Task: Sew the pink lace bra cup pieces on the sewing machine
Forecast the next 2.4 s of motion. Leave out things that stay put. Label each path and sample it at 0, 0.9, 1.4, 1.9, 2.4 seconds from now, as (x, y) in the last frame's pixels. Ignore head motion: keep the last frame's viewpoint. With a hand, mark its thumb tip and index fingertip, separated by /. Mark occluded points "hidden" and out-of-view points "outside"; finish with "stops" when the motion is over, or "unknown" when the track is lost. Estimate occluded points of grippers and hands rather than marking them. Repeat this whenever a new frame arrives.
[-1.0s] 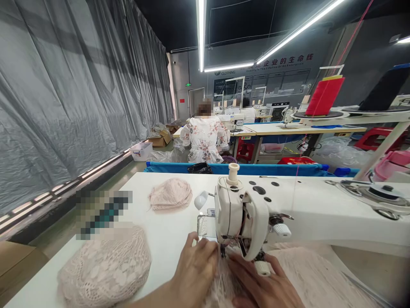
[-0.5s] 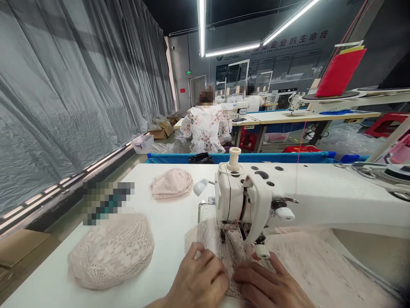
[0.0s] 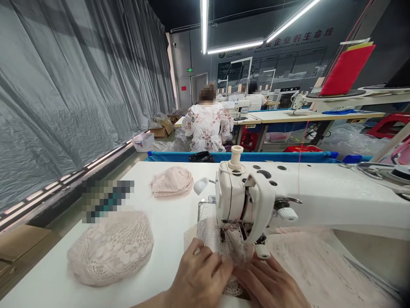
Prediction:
pink lace bra cup piece: (225, 252) (224, 252) (223, 250) (213, 227) (217, 229)
left hand: (230, 276)/(231, 262) (218, 268)/(221, 281) (223, 267)/(222, 282) (232, 270)/(225, 247) (233, 272)/(224, 253)

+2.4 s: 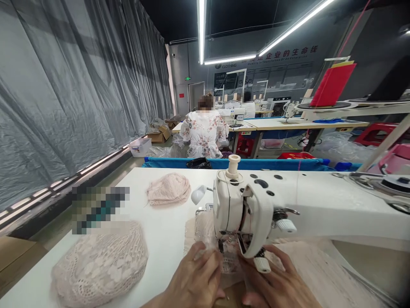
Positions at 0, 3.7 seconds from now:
pink lace bra cup piece: (215, 240) outside
left hand: (232, 288)/(222, 266) outside
right hand: (244, 288)/(239, 265) outside

